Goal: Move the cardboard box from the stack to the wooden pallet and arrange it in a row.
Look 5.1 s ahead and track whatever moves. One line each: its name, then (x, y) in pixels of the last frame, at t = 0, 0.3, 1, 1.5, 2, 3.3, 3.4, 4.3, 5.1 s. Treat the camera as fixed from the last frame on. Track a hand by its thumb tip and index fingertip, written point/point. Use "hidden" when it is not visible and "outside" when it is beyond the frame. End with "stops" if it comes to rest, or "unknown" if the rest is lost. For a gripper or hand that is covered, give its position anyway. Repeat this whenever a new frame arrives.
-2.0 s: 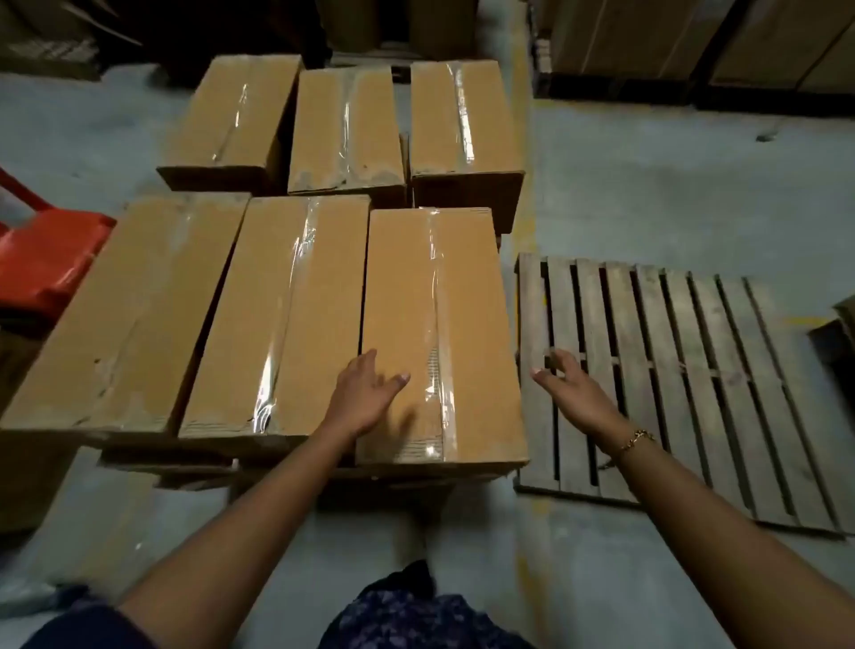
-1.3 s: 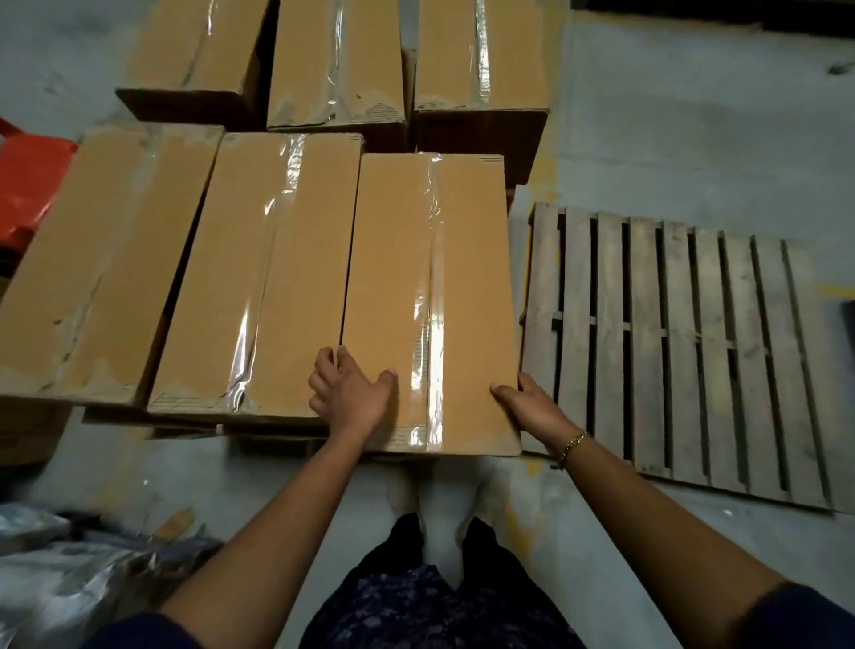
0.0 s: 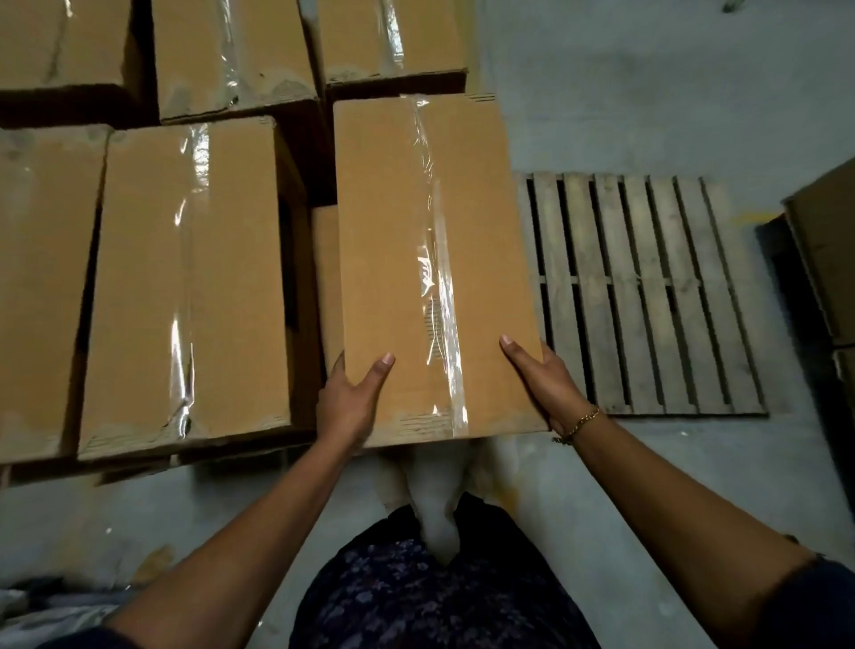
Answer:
taped cardboard box with torn patch: (436, 268) (558, 274) outside outside outside outside outside (785, 198) (780, 194)
left hand: (388, 353)/(361, 349) (492, 344)/(457, 334) outside/(786, 376) outside outside outside/(823, 248) (851, 235)/(806, 244) (772, 225)/(741, 230) (767, 218)/(736, 223)
right hand: (502, 338)/(508, 334) (619, 357)/(613, 354) outside outside outside outside outside (812, 226)/(800, 232) (806, 217)/(792, 222)

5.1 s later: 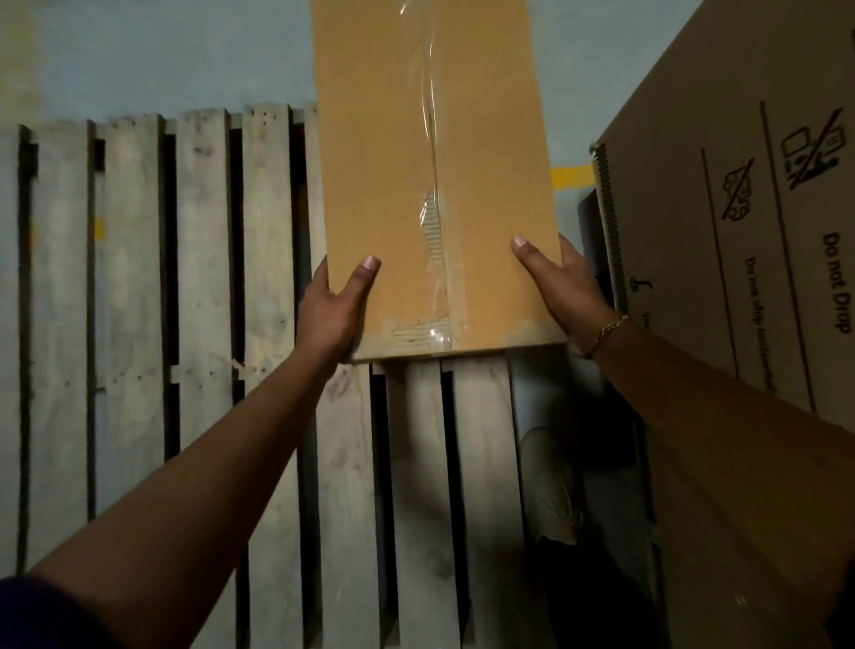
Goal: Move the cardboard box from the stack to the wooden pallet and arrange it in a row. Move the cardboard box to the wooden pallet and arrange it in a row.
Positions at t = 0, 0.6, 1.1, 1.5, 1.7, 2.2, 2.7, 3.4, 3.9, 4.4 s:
taped cardboard box with torn patch: (434, 167) (432, 167) (433, 183) (435, 186) (435, 187) (435, 182) (437, 184) (456, 190) stops
left hand: (373, 254)/(351, 255) (363, 261)/(348, 254) (360, 290)/(348, 279) (359, 293)/(344, 279) (358, 294)/(343, 280) (357, 296)/(338, 283) (357, 290)/(329, 283) unknown
right hand: (515, 235)/(524, 233) (537, 218)/(529, 229) (534, 252)/(526, 254) (533, 254)/(526, 258) (532, 255)/(528, 259) (537, 257)/(532, 260) (532, 262)/(548, 254) unknown

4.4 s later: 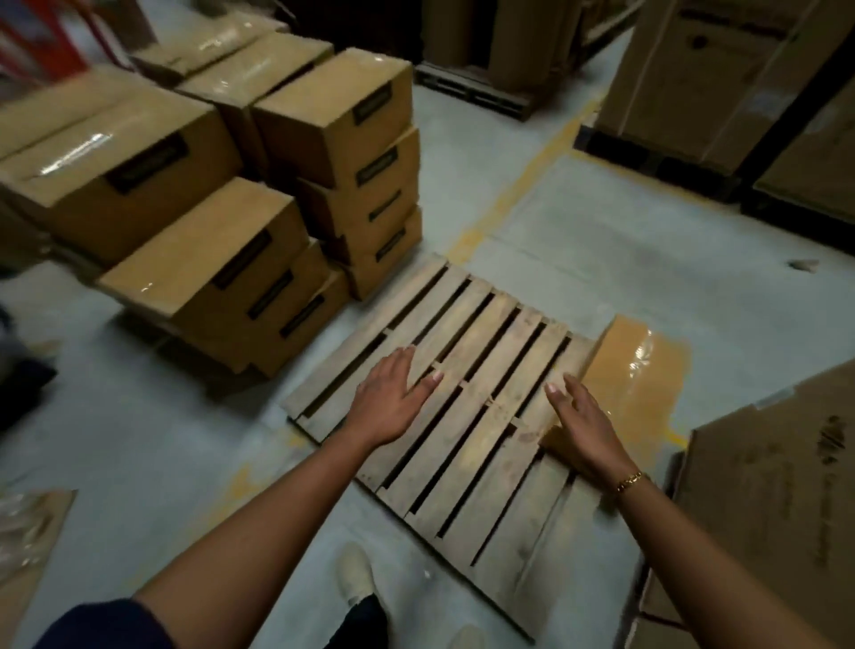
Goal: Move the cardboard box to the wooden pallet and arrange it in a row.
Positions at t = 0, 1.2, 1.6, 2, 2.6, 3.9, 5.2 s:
taped brown cardboard box: (207, 254) (207, 254) (207, 254) (213, 246) (224, 254) (390, 373) (509, 363)
left hand: (439, 368)/(412, 343) (89, 257)/(92, 268) (88, 246)/(83, 256) (106, 263)/(105, 284) (135, 269)/(138, 272) (291, 391)/(292, 386) (467, 375)/(452, 370)
right hand: (547, 382)/(560, 371) (196, 246)/(225, 255) (177, 246)/(203, 257) (177, 269)/(205, 284) (174, 272)/(209, 292) (355, 429)/(379, 434) (519, 401)/(532, 406)

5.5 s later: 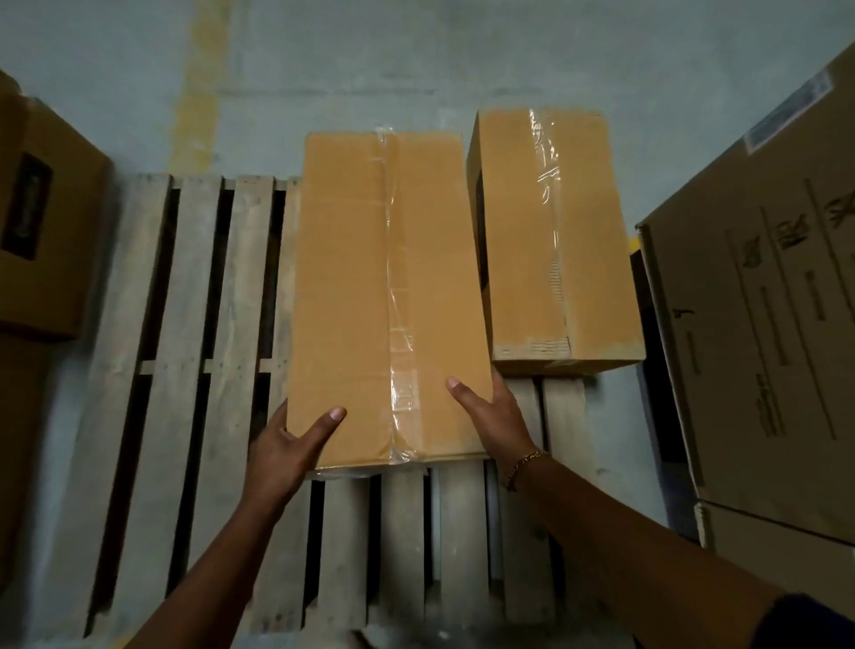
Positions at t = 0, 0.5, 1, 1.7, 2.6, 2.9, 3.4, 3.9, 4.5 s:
taped brown cardboard box: (391, 297) (408, 306) (413, 306) (414, 288) (415, 237) (415, 233) (419, 233) (418, 236) (418, 243)
left hand: (343, 406)/(313, 396) (363, 405)/(340, 390) (373, 408)/(347, 400) (369, 394)/(358, 408) (371, 339)/(357, 354) (369, 332)/(355, 348) (375, 333)/(353, 352) (373, 331)/(348, 355) (365, 343)/(334, 356)
right hand: (449, 382)/(467, 363) (453, 387)/(470, 371) (469, 390)/(485, 381) (477, 405)/(476, 415) (473, 348)/(474, 362) (472, 341)/(472, 354) (470, 345)/(475, 364) (472, 342)/(479, 365) (481, 365)/(498, 392)

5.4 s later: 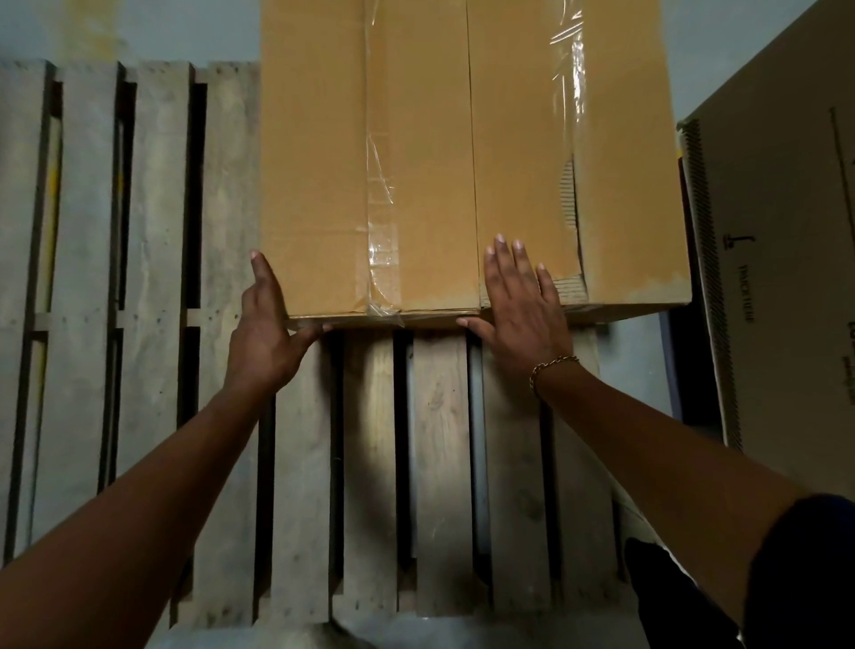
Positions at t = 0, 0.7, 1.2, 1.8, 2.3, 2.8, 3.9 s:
taped brown cardboard box: (370, 150) (369, 144) (391, 153) stops
left hand: (330, 322)/(251, 248) (330, 332)/(255, 251) (301, 319)/(217, 247) unknown
right hand: (462, 315)/(496, 248) (465, 314)/(496, 248) (471, 282)/(508, 196) unknown

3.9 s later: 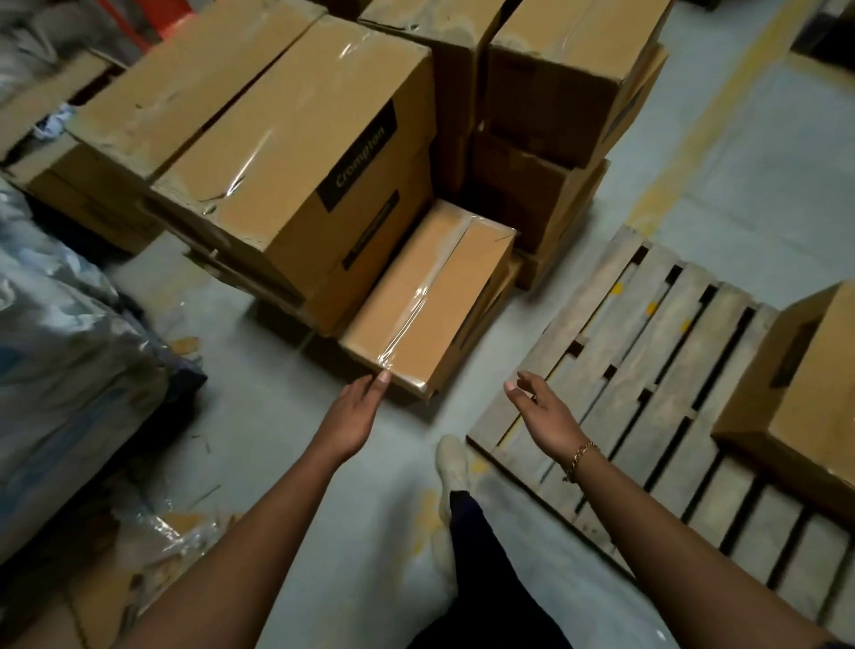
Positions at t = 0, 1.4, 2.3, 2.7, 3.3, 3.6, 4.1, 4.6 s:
cardboard box with wide grey tape patch: (430, 297) (431, 292) (606, 371) (670, 370) (698, 319) (692, 318) (685, 321) (705, 330)
left hand: (384, 369)/(374, 369) (377, 328)/(364, 329) (531, 391)/(534, 372) (604, 386)/(600, 369) (643, 326)/(635, 313) (646, 333)/(636, 322) (665, 330)/(639, 317) (677, 339)/(666, 320)
right hand: (508, 382)/(517, 369) (439, 328)/(451, 337) (625, 425)/(631, 432) (709, 414)/(705, 433) (726, 349)/(722, 359) (726, 348)/(722, 362) (712, 366)/(716, 371) (734, 387)/(742, 385)

